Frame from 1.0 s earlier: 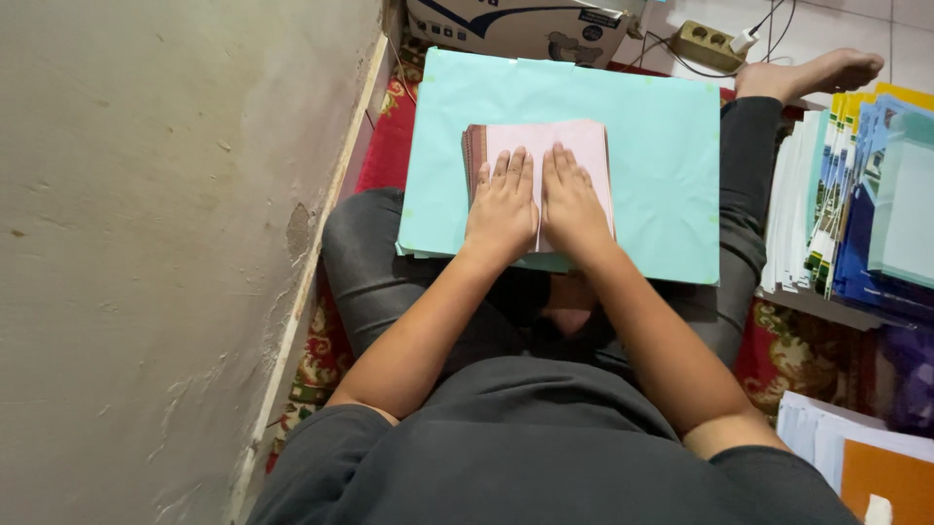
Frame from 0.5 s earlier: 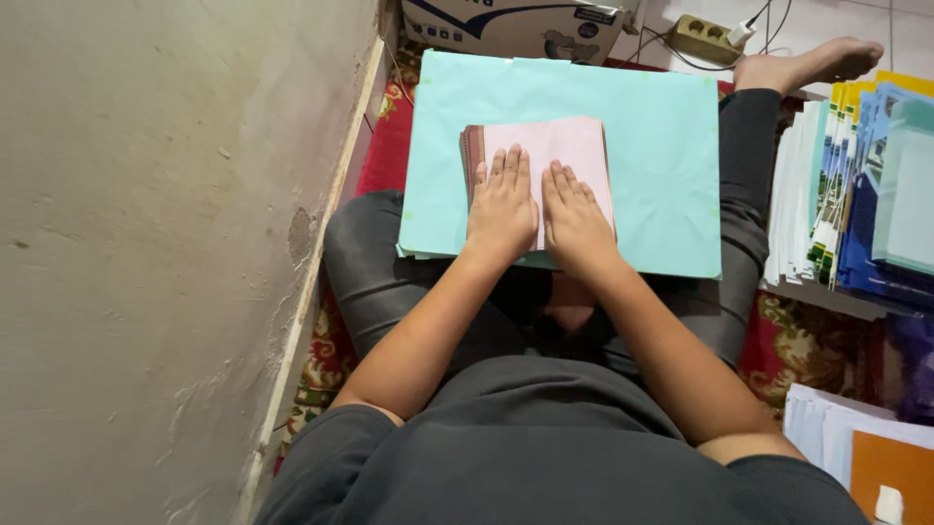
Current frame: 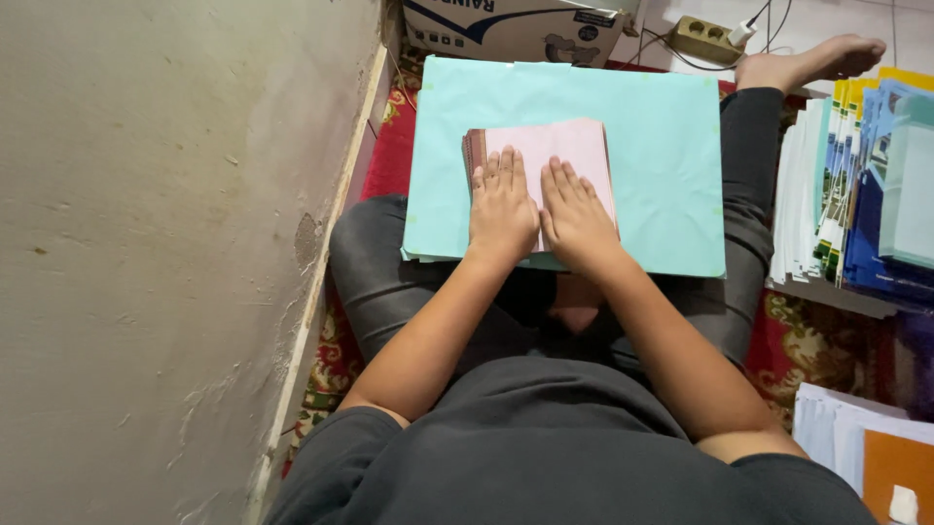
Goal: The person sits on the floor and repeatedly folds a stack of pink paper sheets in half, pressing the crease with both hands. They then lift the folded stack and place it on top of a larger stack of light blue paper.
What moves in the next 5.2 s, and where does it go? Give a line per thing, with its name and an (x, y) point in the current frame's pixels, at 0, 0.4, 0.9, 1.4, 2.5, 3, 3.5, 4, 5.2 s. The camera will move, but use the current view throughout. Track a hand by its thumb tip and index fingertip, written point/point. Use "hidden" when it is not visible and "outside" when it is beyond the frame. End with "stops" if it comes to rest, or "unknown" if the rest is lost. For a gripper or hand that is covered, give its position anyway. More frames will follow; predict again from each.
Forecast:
stack of pink paper sheets: (540, 187) (539, 189) (538, 188) (539, 189) (540, 188) (538, 188) (537, 189) (535, 188) (608, 162)
left hand: (527, 198)/(517, 154) (526, 199)/(516, 156) (545, 153)/(546, 125) (537, 152)/(528, 120) (530, 154)/(523, 117) (535, 153)/(529, 116) (537, 151)/(535, 119) (534, 150)/(534, 120) (545, 150)/(533, 120)
right hand: (543, 214)/(544, 171) (535, 171)/(541, 133) (568, 195)/(577, 156) (546, 190)/(546, 151) (552, 234)/(547, 192) (572, 194)/(590, 156) (545, 227)/(550, 184) (557, 202)/(563, 167) (652, 175)/(671, 145)

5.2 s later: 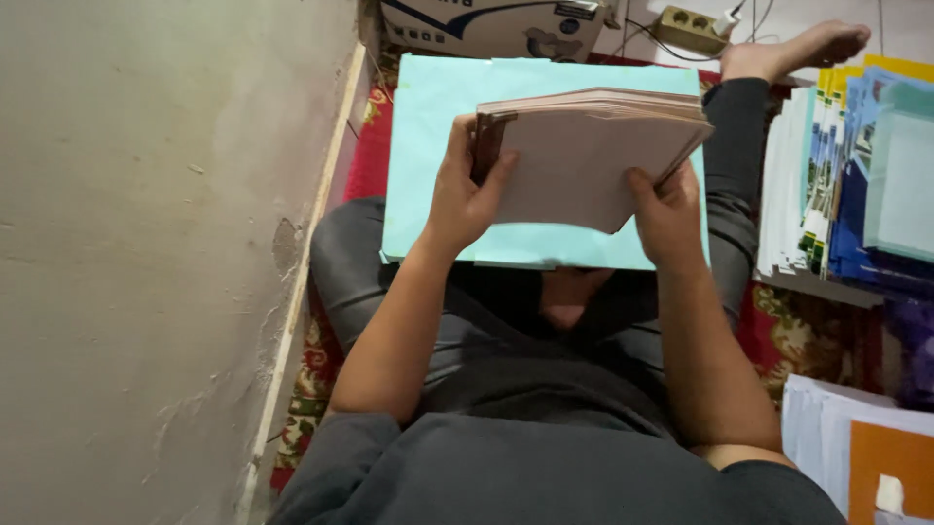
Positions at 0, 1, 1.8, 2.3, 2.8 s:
stack of pink paper sheets: (584, 160) (585, 186) stops
left hand: (516, 151)/(501, 121) (540, 187)/(526, 133) (525, 198)/(515, 147) (538, 194)/(524, 172) (531, 210)/(527, 181)
right hand: (632, 171)/(651, 140) (625, 201)/(692, 154) (633, 209)/(647, 150) (638, 212)/(638, 172) (619, 220)/(614, 191)

